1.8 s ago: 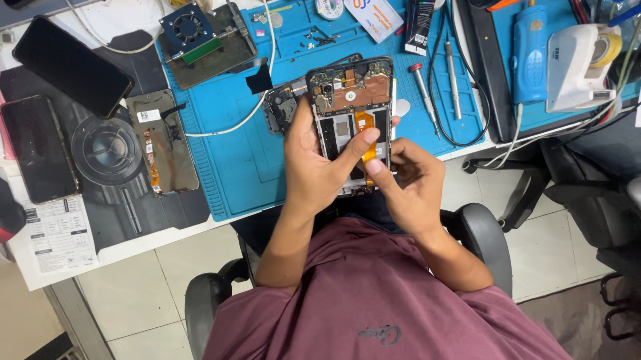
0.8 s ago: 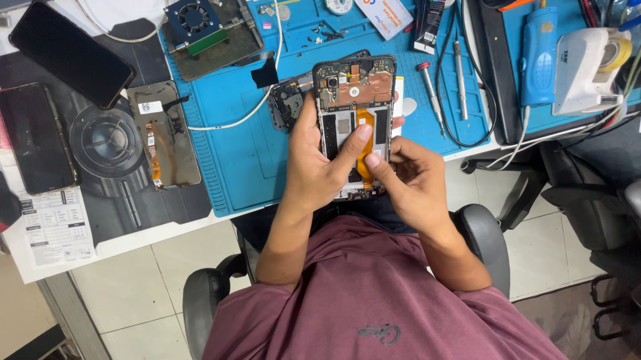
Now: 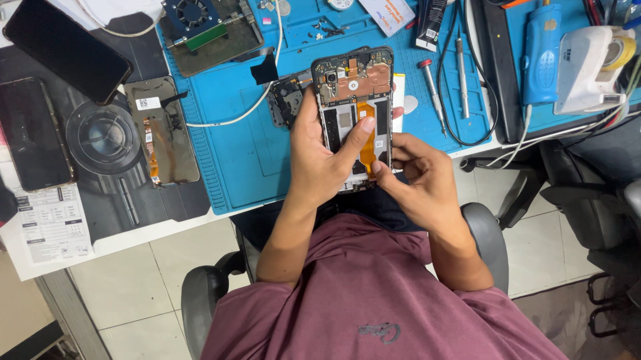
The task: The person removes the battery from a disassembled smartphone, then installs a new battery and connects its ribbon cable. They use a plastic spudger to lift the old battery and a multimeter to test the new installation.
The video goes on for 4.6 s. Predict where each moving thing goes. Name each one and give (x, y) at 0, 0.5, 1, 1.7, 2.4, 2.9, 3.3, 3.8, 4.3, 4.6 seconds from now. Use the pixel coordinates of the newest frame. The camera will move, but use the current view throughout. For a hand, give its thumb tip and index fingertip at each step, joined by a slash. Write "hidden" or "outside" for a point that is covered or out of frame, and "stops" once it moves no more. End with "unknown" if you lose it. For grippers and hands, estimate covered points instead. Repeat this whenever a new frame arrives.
left hand: (371, 117)/(358, 81) (368, 117)/(356, 79) (367, 117)/(354, 80) (375, 155)/(334, 88) (372, 127)/(363, 103) (374, 127)/(363, 107) (372, 129)/(363, 109) (371, 126)/(361, 110) (371, 123)/(361, 104) (373, 124)/(363, 97)
right hand: (375, 166)/(374, 141) (371, 169)/(370, 139) (371, 171)/(371, 139) (375, 162)/(379, 140) (370, 169)/(376, 145) (367, 170)/(371, 146) (370, 164)/(375, 144) (368, 160)/(371, 146) (369, 173)/(368, 137) (370, 179)/(369, 138)

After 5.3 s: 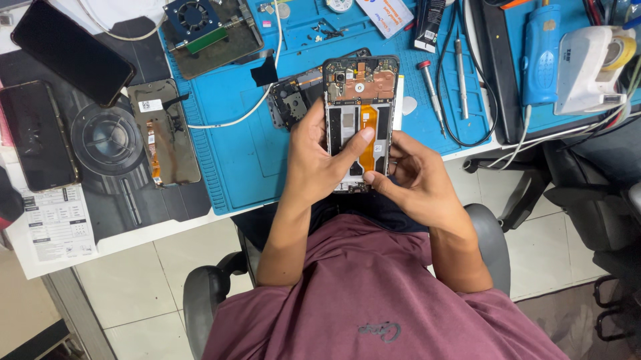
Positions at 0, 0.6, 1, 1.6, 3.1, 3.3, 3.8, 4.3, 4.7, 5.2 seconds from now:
disassembled smartphone with orange ribbon cable: (360, 126) (352, 122) (352, 120) (353, 116) (326, 101) (331, 94) (341, 101) (365, 112) (388, 109) (398, 107)
left hand: (370, 131)/(359, 96) (360, 110)/(354, 95) (359, 102)/(353, 90) (366, 106)/(355, 86) (362, 133)/(315, 79) (366, 140)/(320, 81) (380, 149)/(339, 96) (400, 158)/(366, 107) (421, 160)/(370, 90) (437, 156)/(400, 98)
right hand: (368, 179)/(367, 135) (365, 177)/(360, 135) (371, 169)/(357, 134) (372, 161)/(361, 139) (372, 152)/(374, 124) (386, 146)/(382, 118) (387, 163)/(394, 125) (407, 167)/(420, 131) (483, 181)/(483, 176) (486, 168)/(487, 165)

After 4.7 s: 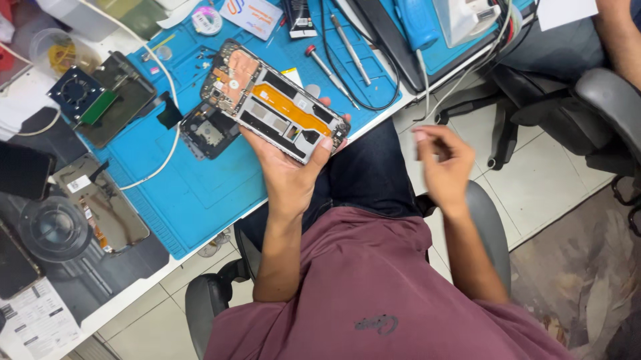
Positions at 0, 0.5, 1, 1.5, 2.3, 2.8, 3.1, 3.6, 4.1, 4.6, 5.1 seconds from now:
disassembled smartphone with orange ribbon cable: (275, 103) (291, 98) (293, 93) (288, 101) (303, 101) (306, 101) (308, 99) (296, 102) (291, 106) (288, 105) (288, 100)
white USB charging cable: (437, 105) (437, 105) (437, 105) (473, 74) (472, 112) (469, 147) (497, 142) (437, 159) (438, 163) (443, 169) (442, 158)
left hand: (327, 139)/(253, 92) (348, 128)/(291, 88) (351, 118)/(295, 87) (351, 127)/(294, 91) (361, 129)/(311, 93) (361, 133)/(318, 94) (364, 129)/(321, 91) (342, 126)/(311, 95) (339, 127)/(311, 98) (344, 128)/(302, 96) (346, 122)/(306, 94)
right hand: (418, 134)/(416, 128) (435, 118)/(437, 115) (427, 130)/(431, 135) (488, 93)/(481, 96) (448, 137)/(446, 135) (456, 195)/(453, 193) (468, 161)/(467, 155) (369, 152)/(380, 143) (363, 147)/(377, 142) (361, 143)/(377, 141) (360, 138)/(374, 133)

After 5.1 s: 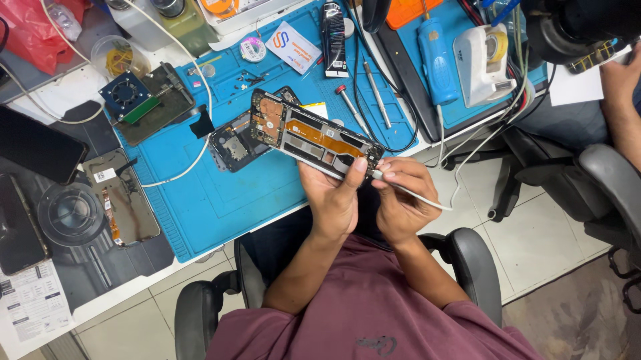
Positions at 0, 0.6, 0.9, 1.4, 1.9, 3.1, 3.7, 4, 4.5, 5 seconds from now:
disassembled smartphone with orange ribbon cable: (314, 134) (306, 121) (310, 121) (209, 171) (206, 164) (224, 149) (219, 148) (224, 150) (240, 154) (236, 157)
phone battery with yellow edges: (316, 110) (316, 110) (316, 110) (316, 110) (302, 133) (243, 164) (219, 163) (224, 164) (229, 168) (218, 171)
white USB charging cable: (447, 208) (437, 178) (431, 178) (392, 200) (318, 195) stops
left hand: (364, 162)/(331, 130) (357, 155)/(313, 125) (361, 157)/(316, 126) (266, 179)/(192, 164) (262, 179)/(197, 152) (217, 181)/(215, 139) (225, 167)/(214, 136) (230, 166)/(214, 138) (254, 153)/(237, 139) (241, 156)/(218, 134)
right hand: (374, 178)/(387, 175) (378, 186)/(391, 181) (364, 175)/(377, 163) (339, 203)/(341, 192) (297, 162)/(324, 106) (285, 169)/(285, 151) (267, 167)/(269, 149) (270, 170)/(276, 141) (284, 182)/(291, 160) (304, 183)/(304, 173)

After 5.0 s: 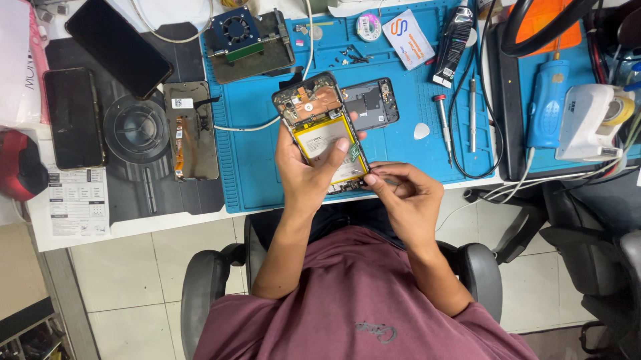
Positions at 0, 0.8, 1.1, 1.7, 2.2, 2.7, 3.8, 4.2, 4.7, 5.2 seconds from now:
disassembled smartphone with orange ribbon cable: (324, 134) (357, 160) (365, 165) (366, 168) (370, 175) (371, 178) (363, 157) (377, 153) (389, 126) (382, 97)
phone battery with yellow edges: (330, 150) (353, 175) (358, 180) (357, 185) (360, 191) (360, 194) (364, 172) (383, 167) (391, 131) (386, 104)
white USB charging cable: (453, 212) (453, 212) (453, 212) (453, 212) (453, 212) (453, 212) (453, 212) (473, 230) (520, 258) (526, 240)
left hand: (343, 139)/(324, 109) (375, 163)/(353, 144) (382, 169)/(357, 157) (382, 176)/(355, 166) (386, 183)/(358, 176) (387, 186)/(357, 182) (376, 143)/(376, 124) (384, 127)/(385, 115) (377, 98)/(398, 86) (399, 140)/(371, 59)
right hand: (371, 179)/(374, 170) (381, 157)/(386, 140) (388, 158)/(392, 147) (385, 164)/(387, 151) (388, 170)/(389, 161) (392, 177)/(390, 164) (463, 192)/(459, 193) (417, 248)/(421, 236) (430, 236)/(423, 225) (409, 171)/(419, 154)

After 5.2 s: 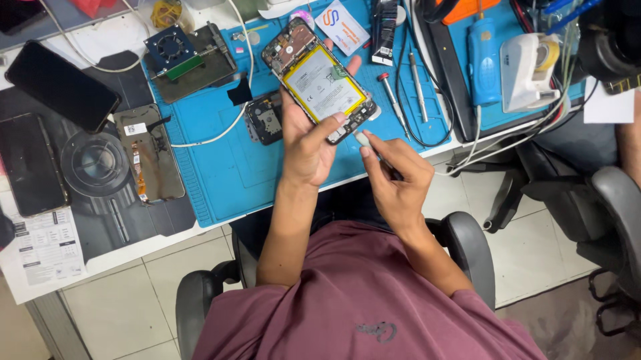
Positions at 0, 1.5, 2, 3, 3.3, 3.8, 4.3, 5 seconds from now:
disassembled smartphone with orange ribbon cable: (319, 81) (308, 72) (308, 72) (311, 93) (317, 97) (315, 102) (315, 109) (320, 108)
phone battery with yellow edges: (324, 88) (317, 87) (318, 87) (324, 111) (330, 113) (328, 115) (328, 121) (331, 123)
white USB charging cable: (441, 173) (440, 159) (443, 160) (428, 166) (432, 168) (435, 171) (434, 173) (438, 176)
left hand: (344, 119)/(300, 48) (351, 119)/(285, 54) (352, 119)/(288, 55) (318, 86)/(320, 70) (321, 80)/(326, 73) (314, 83)/(319, 71) (316, 88)/(311, 71) (316, 89)/(317, 72)
right hand: (363, 148)/(368, 129) (362, 143)/(367, 127) (359, 144)/(365, 127) (345, 152)/(356, 145) (347, 154)/(361, 148) (350, 158)/(352, 144) (351, 163)/(353, 152) (354, 164)/(357, 154)

